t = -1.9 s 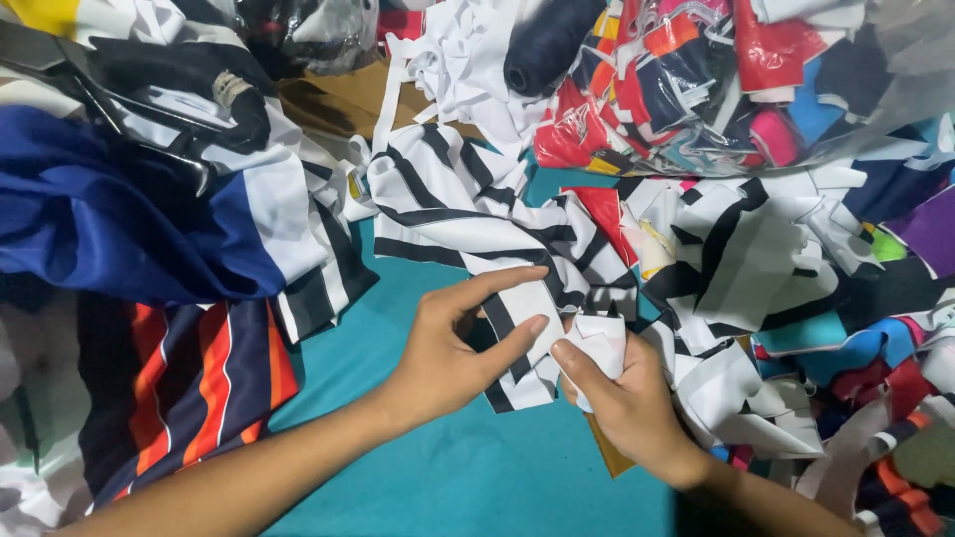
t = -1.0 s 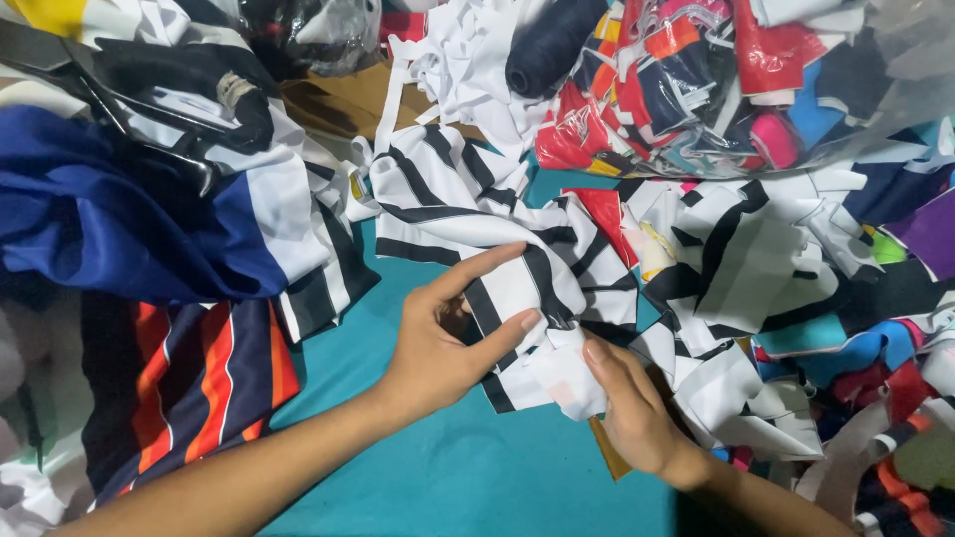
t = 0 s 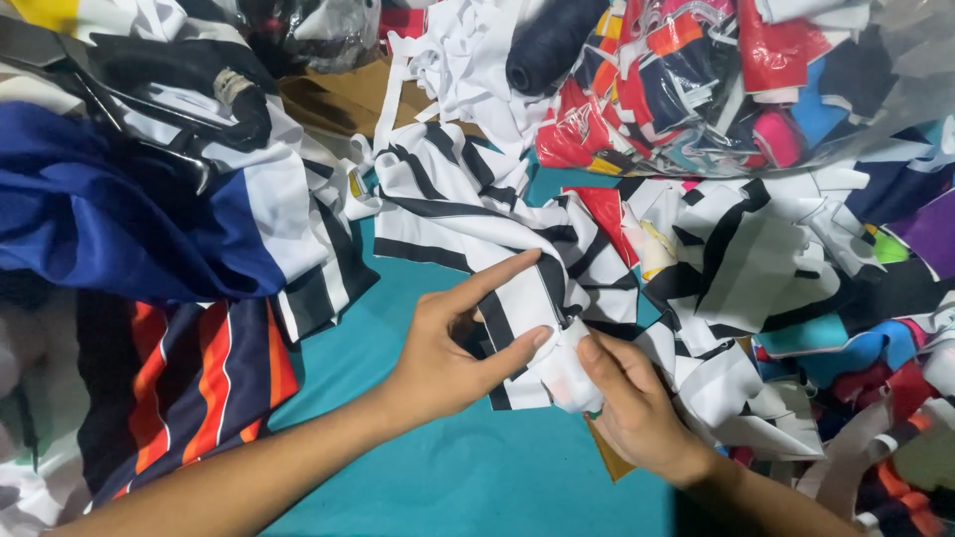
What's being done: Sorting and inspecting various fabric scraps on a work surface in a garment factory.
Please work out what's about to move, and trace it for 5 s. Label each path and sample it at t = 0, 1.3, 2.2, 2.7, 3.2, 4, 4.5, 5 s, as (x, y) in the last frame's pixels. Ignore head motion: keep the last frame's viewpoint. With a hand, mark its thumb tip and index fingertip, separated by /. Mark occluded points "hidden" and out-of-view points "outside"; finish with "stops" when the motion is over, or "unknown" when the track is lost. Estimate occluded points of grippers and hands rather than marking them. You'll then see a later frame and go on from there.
left hand: (544, 333)/(536, 254) (545, 334)/(532, 251) (546, 338)/(533, 255) (548, 341)/(537, 259) (549, 346)/(541, 259) (553, 350)/(546, 263) (556, 354)/(547, 268) (557, 358)/(549, 273)
right hand: (587, 343)/(544, 327) (583, 345)/(542, 342) (582, 348)/(543, 356) (584, 344)/(551, 366) (586, 342)/(555, 366) (586, 342)/(564, 378) (589, 339)/(571, 379) (592, 338)/(576, 377)

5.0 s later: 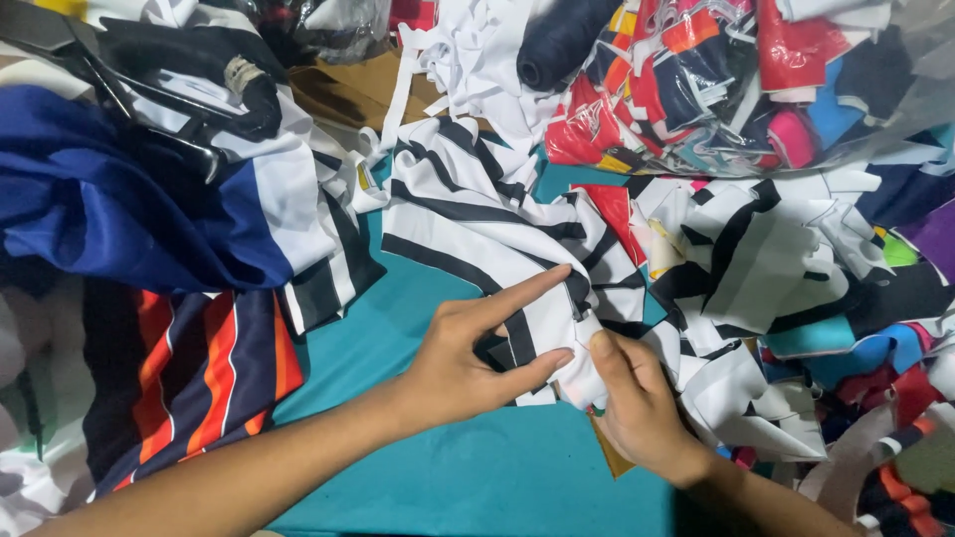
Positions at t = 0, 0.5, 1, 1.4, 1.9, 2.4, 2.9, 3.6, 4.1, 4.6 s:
small white, orange and navy fabric scrap: (580, 370) (579, 370) (580, 370) (581, 370) (584, 370) (584, 369) (583, 369) (583, 364) (598, 349) (606, 349)
small black thread snips: (582, 313) (582, 313) (582, 311) (584, 310) (587, 308) (587, 307) (586, 307) (577, 307) (605, 313) (614, 306)
left hand: (567, 356)/(561, 270) (567, 354)/(560, 266) (569, 360)/(564, 271) (569, 365)/(564, 273) (571, 367)/(567, 276) (571, 369)/(569, 276) (571, 370)/(570, 278) (541, 314)/(551, 258) (538, 306)/(566, 261) (545, 316)/(563, 251)
right hand: (600, 337)/(583, 376) (597, 339)/(590, 381) (597, 337)/(587, 382) (602, 336)/(582, 373) (603, 336)/(579, 366) (601, 334)/(594, 377) (601, 334)/(592, 377) (606, 331)/(571, 363) (565, 345)/(554, 344) (568, 356)/(567, 349)

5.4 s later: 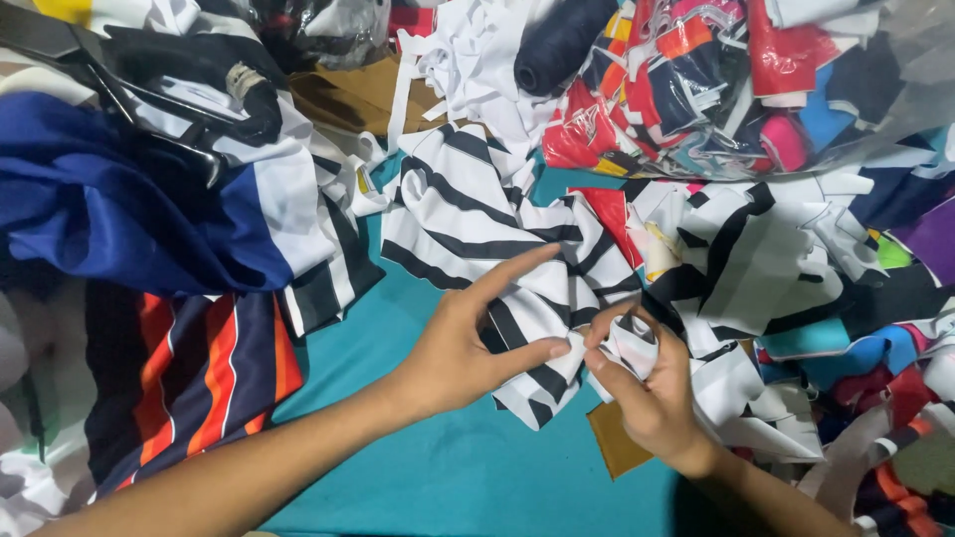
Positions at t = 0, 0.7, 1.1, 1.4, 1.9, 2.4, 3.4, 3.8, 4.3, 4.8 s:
small white, orange and navy fabric scrap: (624, 352) (605, 347) (620, 336) (583, 384) (563, 383) stops
small black thread snips: (634, 325) (602, 318) (626, 311) (586, 328) (572, 326) stops
left hand: (565, 349)/(560, 247) (541, 306)/(551, 284) (537, 309)/(554, 273) (538, 316)/(548, 265) (542, 323)/(547, 265) (546, 332)/(547, 274) (546, 336)/(548, 278) stops
right hand: (595, 350)/(593, 343) (578, 341)/(561, 324) (597, 326)/(576, 293) (606, 380)/(607, 347) (583, 347)/(544, 349) (583, 342)/(549, 350) (581, 343)/(551, 370) (579, 346)/(547, 368) (579, 344)/(548, 363) (579, 345)/(552, 360)

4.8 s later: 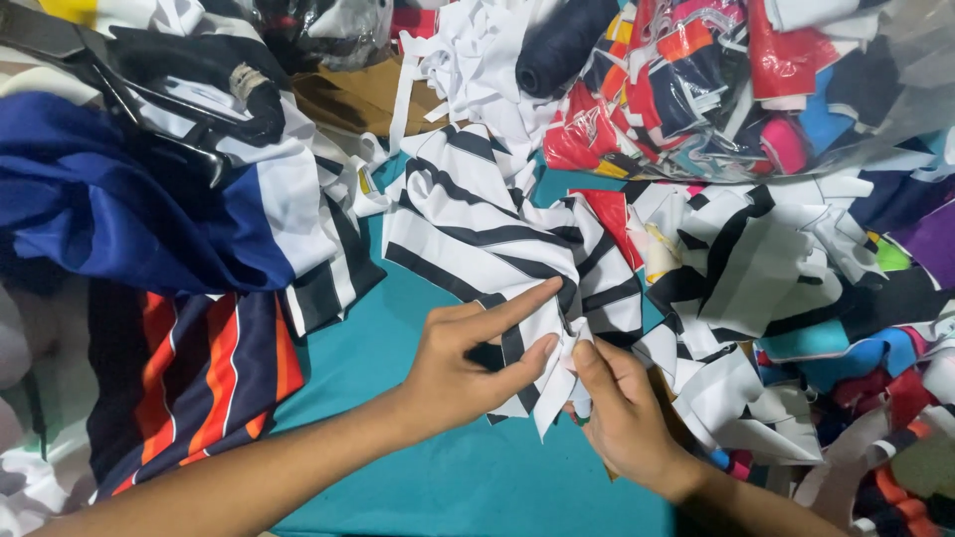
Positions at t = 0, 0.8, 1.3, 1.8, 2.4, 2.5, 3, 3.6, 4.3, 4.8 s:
left hand: (552, 341)/(550, 285) (553, 344)/(552, 284) (555, 347)/(554, 285) (556, 351)/(558, 288) (556, 346)/(560, 275) (560, 353)/(564, 276) stops
right hand: (580, 345)/(552, 360) (583, 343)/(553, 364) (586, 340)/(558, 360) (588, 338)/(558, 356) (585, 336)/(562, 364) (586, 335)/(562, 359) (588, 335)/(576, 375) (586, 334)/(586, 384) (585, 335)/(583, 379) (585, 331)/(581, 375)

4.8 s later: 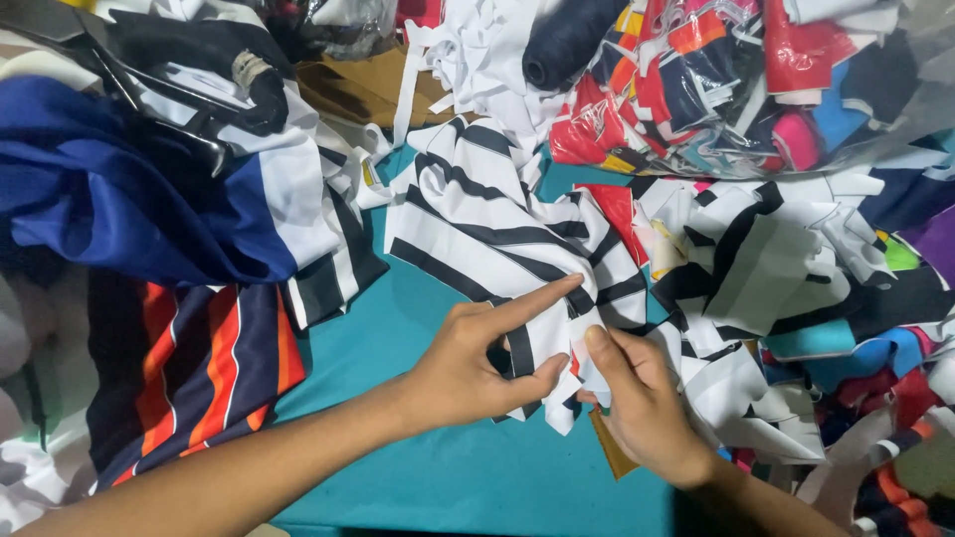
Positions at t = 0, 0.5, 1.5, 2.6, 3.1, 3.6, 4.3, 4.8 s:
small white, orange and navy fabric scrap: (579, 373) (579, 371) (611, 337) (589, 344) (578, 332) (587, 341) (592, 346) (568, 349)
small black thread snips: (583, 315) (583, 314) (638, 301) (612, 326) (620, 301) (645, 289) (603, 320) (594, 320)
left hand: (564, 359)/(577, 279) (563, 361)/(575, 276) (588, 369)/(579, 299) (560, 353)/(580, 329) (551, 322)/(560, 320) (562, 344)/(551, 369) (568, 351)/(571, 358) (575, 357)/(562, 347)
right hand: (590, 330)/(586, 374) (589, 329)/(588, 375) (628, 335)/(602, 309) (569, 350)/(568, 327) (600, 331)/(599, 324) (629, 318)/(647, 305) (639, 365)/(593, 302) (572, 355)/(593, 325)

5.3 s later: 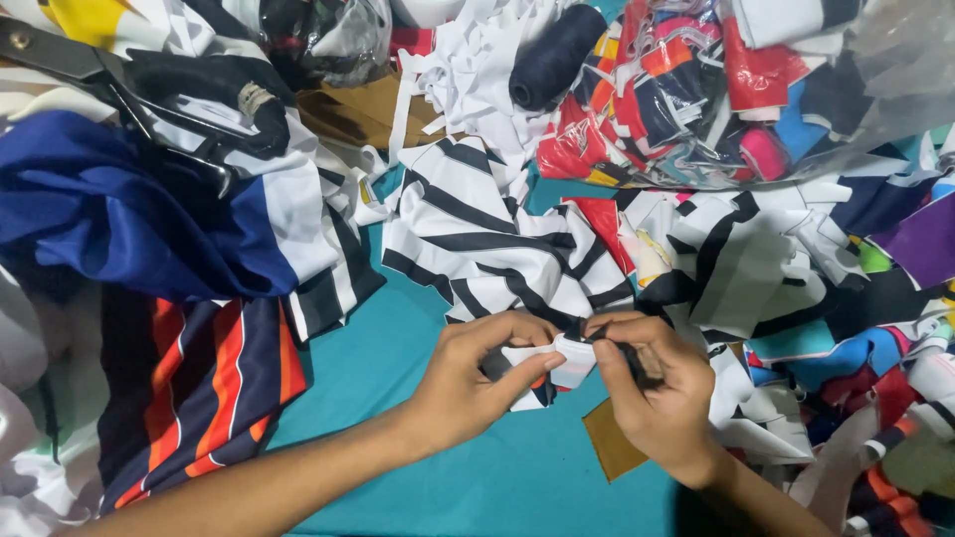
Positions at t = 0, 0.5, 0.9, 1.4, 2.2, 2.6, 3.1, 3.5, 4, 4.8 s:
small white, orange and navy fabric scrap: (555, 362) (557, 348) (556, 351) (553, 343) (570, 342) (584, 332) (563, 352) (575, 351) (579, 343) (664, 293)
small black thread snips: (615, 348) (631, 334) (625, 335) (580, 303) (622, 275) (601, 281) (584, 307) (588, 304) (591, 300) (650, 276)
left hand: (558, 359)/(546, 352) (534, 325)/(524, 334) (549, 358)/(543, 355) (541, 337)/(538, 343) (547, 342)/(532, 357) (549, 345)/(538, 354) (550, 341)/(543, 351) (559, 355)/(557, 347) (555, 352)/(558, 351) (484, 273)/(482, 225)
right hand: (602, 344)/(605, 339) (610, 327)/(617, 338) (611, 328)/(617, 332) (561, 356)/(593, 301) (606, 301)/(628, 272) (595, 319)/(601, 289) (577, 351)/(579, 276) (581, 339)/(578, 312) (576, 348)/(571, 317) (651, 270)/(652, 259)

